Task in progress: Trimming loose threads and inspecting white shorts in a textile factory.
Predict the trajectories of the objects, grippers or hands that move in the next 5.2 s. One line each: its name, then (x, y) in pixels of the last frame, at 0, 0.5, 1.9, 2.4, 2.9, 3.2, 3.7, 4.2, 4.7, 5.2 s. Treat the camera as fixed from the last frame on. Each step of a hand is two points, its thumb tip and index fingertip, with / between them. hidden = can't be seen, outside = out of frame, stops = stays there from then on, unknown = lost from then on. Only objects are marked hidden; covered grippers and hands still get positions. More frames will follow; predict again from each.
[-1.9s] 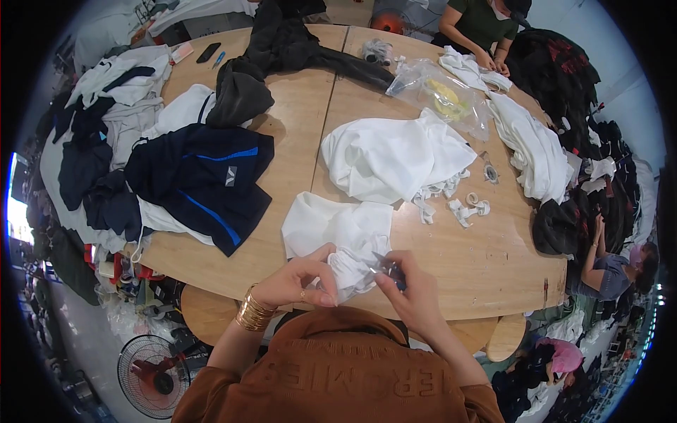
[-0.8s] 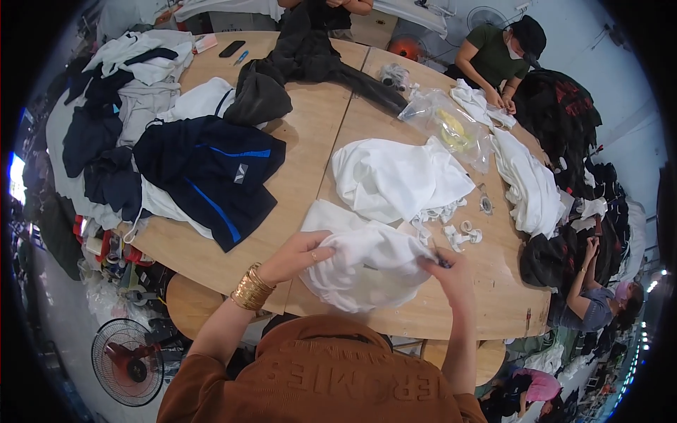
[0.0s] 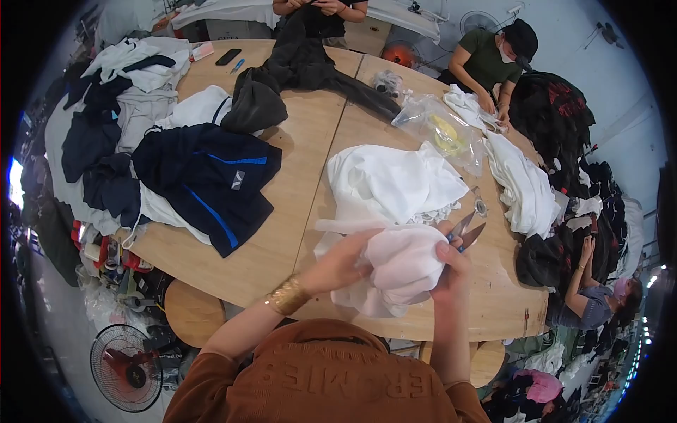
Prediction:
white shorts with dark side stripes: (389, 266) (374, 271) (423, 274) (449, 294) (469, 296) (467, 293) (487, 268) (493, 269) (417, 272) (399, 275)
blue thread snips: (462, 236) (485, 272) (510, 262) (538, 313) (539, 295) (531, 281) (560, 270) (564, 276) (477, 300) (426, 323)
left hand: (371, 265)/(381, 234) (331, 231)/(345, 233) (402, 288)/(412, 263) (420, 290)/(417, 277) (457, 293)/(455, 281) (465, 291)/(460, 279) (438, 262)/(446, 249) (446, 256)/(459, 251) (364, 306)/(366, 299) (381, 329)/(387, 313)
right hand: (445, 245)/(442, 238) (462, 279)/(469, 274) (483, 267)/(484, 262) (517, 316)/(517, 314) (507, 298)/(510, 286) (490, 283)/(492, 277) (531, 267)/(531, 266) (538, 271)/(537, 273) (456, 303)/(452, 297) (413, 333)/(412, 319)

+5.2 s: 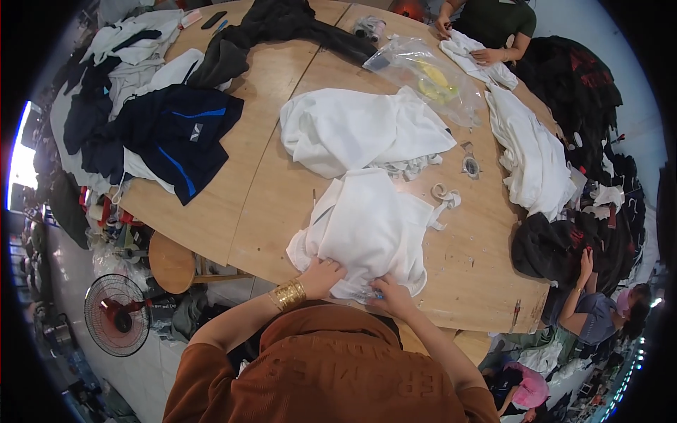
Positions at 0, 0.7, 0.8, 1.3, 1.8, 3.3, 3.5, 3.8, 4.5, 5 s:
white shorts with dark side stripes: (362, 233) (385, 138) (374, 118) (388, 93) (370, 84) (309, 200) (311, 206) (310, 207) (321, 213) (286, 212)
blue thread snips: (378, 293) (544, 126) (552, 127) (612, 68) hidden (460, 257) (465, 247) (467, 254) stops
left hand: (333, 290)/(342, 274) (249, 39)/(241, 26) (217, 17)/(223, 8) (165, 1)/(171, 9) (144, 6)/(161, 9) (312, 282)/(315, 275) (333, 287)/(333, 275) (338, 290)/(334, 285) (322, 198)/(327, 183) (277, 192)/(284, 147)
right hand: (370, 302)/(373, 286) (536, 141)/(539, 124) (542, 139)/(542, 120) (598, 93)/(587, 78) (614, 84)/(606, 74) (450, 265)/(460, 254) (455, 258)/(468, 244) (394, 259)/(398, 247) (353, 219)/(364, 207) (329, 175)/(334, 159)

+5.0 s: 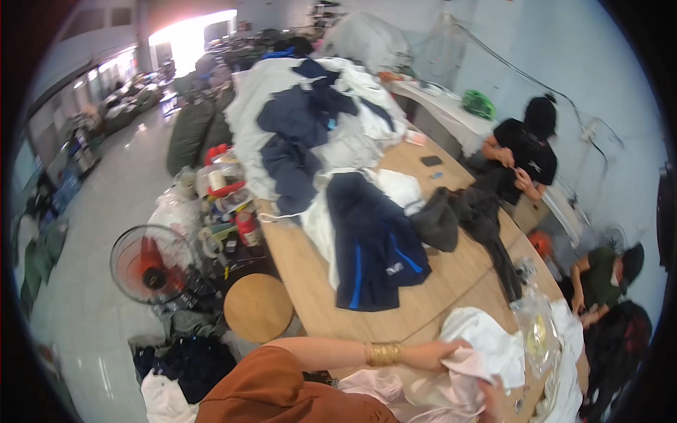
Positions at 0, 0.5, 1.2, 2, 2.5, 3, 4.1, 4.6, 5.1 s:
white shorts with dark side stripes: (434, 386) (406, 358) (424, 351) (385, 364) (426, 325) (421, 385) (420, 408) (402, 382) (418, 383)
left hand: (447, 375)/(468, 351) (469, 394)/(457, 381) outside (402, 317)/(402, 317) (405, 352)/(404, 331) (387, 308)/(392, 315) (405, 370)/(414, 369) (388, 338)/(384, 342) (424, 346)/(424, 354)
right hand: (477, 381)/(479, 371) (435, 365)/(437, 354) (352, 349)/(345, 338) (336, 283)/(320, 269) (442, 338)/(435, 314) (482, 422)/(477, 412) outside/(439, 416) outside/(429, 421) (437, 398)/(442, 390)

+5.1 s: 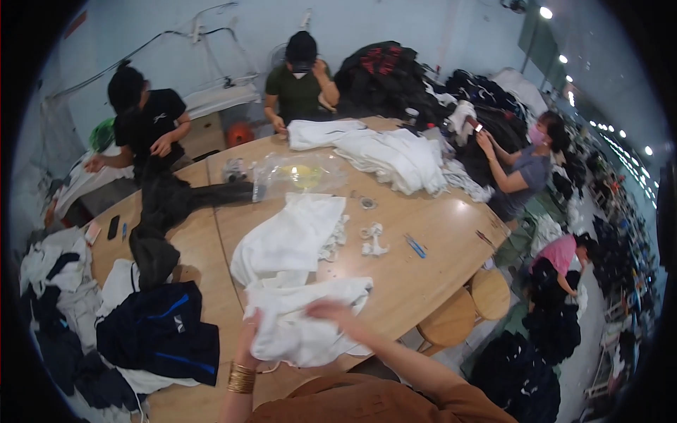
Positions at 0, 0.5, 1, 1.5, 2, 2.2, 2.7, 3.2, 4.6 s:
white shorts with dark side stripes: (305, 323) (317, 336) (269, 300) (291, 253) (299, 307) (299, 305) (298, 307) (299, 307) (292, 282)
left hand: (260, 315)/(273, 312) (279, 319)/(281, 326) (172, 285)/(183, 277) (165, 303)/(164, 286) (249, 359)/(245, 351) (257, 359)/(252, 352) (315, 376)/(311, 365) (301, 377)/(297, 371) (254, 299)/(257, 302)
right hand: (327, 307)/(320, 299) (317, 325)/(307, 315) (404, 219)/(396, 220) (427, 221)/(426, 221) (395, 318)/(397, 314) (378, 320)/(382, 312) (340, 354)/(343, 350) (345, 354)/(345, 348) (312, 232)/(315, 238)

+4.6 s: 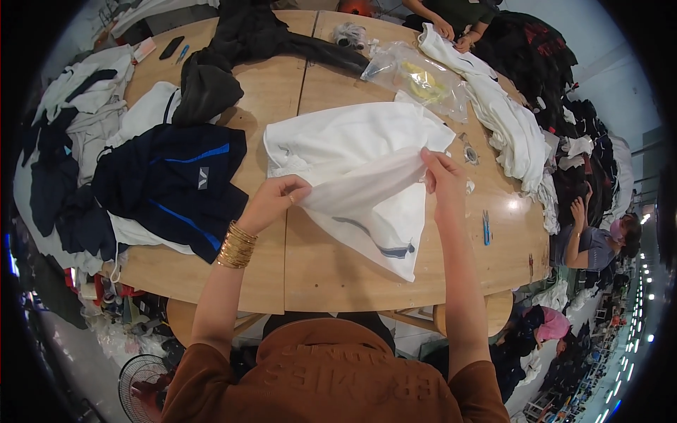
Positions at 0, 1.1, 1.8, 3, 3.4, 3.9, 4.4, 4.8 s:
white shorts with dark side stripes: (360, 190) (334, 221) (335, 235) (307, 257) (307, 256) (364, 122) (315, 205) (307, 205)
left hand: (307, 191)/(307, 195) (238, 259)/(236, 252) (262, 273)/(255, 256) (212, 252)/(225, 243) (213, 226)/(230, 222) (169, 167)/(164, 165) (272, 260)/(263, 248) (273, 261)/(269, 265)
right hand: (424, 153)/(419, 160) (361, 289)/(355, 291) (431, 288)/(432, 288) (421, 233)/(421, 233) (390, 238)/(398, 227) (536, 199)/(540, 187) (414, 270)/(411, 266) (375, 257)/(379, 237)

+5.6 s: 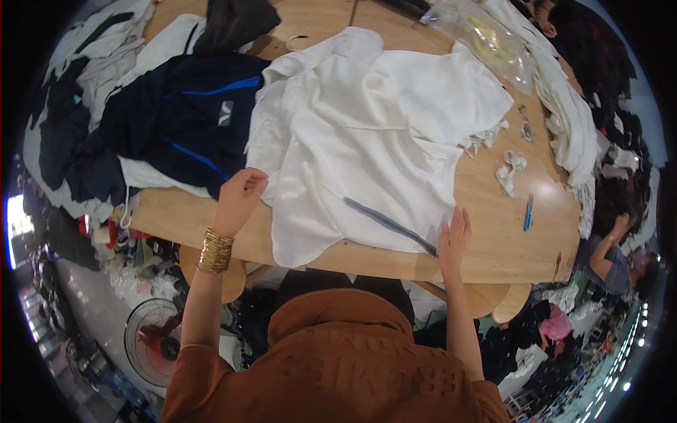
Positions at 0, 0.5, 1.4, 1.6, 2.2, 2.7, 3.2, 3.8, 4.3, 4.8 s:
white shorts with dark side stripes: (349, 164) (355, 160) (367, 171) (364, 174) (360, 176) (372, 166) (372, 166) (372, 166) (374, 165) (397, 187)
left hand: (263, 184)/(262, 178) (297, 149)/(287, 140) (381, 258)/(376, 226) (339, 251)/(342, 229) (255, 207)/(255, 198) (308, 310)/(323, 309) (375, 238)/(379, 235) (300, 295)/(302, 289) (331, 181)/(339, 159) (377, 224)/(406, 200)
right hand: (446, 226)/(458, 209) (439, 202)/(446, 202) (345, 201)/(349, 182) (361, 196)/(364, 184) (364, 203)/(364, 185) (359, 314)/(354, 306) (353, 281)/(347, 268) (370, 299)/(357, 288) (338, 202)/(349, 178) (408, 233)/(406, 207)

